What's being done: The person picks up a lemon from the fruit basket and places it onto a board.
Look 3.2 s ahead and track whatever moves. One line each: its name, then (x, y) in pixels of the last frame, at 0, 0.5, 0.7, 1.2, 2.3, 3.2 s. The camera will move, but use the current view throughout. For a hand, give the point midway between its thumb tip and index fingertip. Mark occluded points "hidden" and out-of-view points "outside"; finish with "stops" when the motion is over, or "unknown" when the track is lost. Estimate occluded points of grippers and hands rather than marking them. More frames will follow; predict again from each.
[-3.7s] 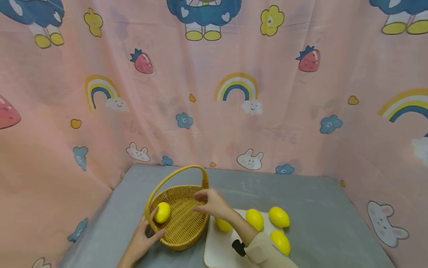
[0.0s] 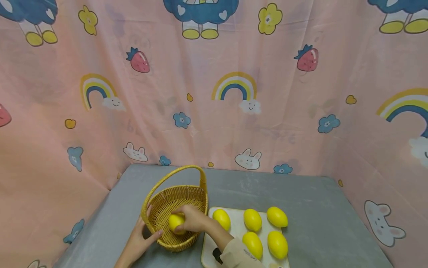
yellow lemon: (177, 223) (186, 212) (191, 212) (205, 210) (223, 246) (225, 250)
right hand: (179, 221) (188, 207) (193, 206) (208, 204) (225, 243) (228, 246)

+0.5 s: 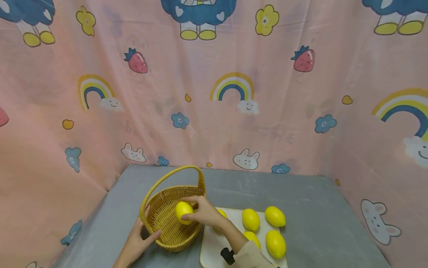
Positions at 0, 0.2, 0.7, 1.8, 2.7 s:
yellow lemon: (185, 212) (190, 212) (203, 210) (221, 246) (224, 250)
right hand: (186, 207) (192, 206) (206, 204) (224, 243) (226, 245)

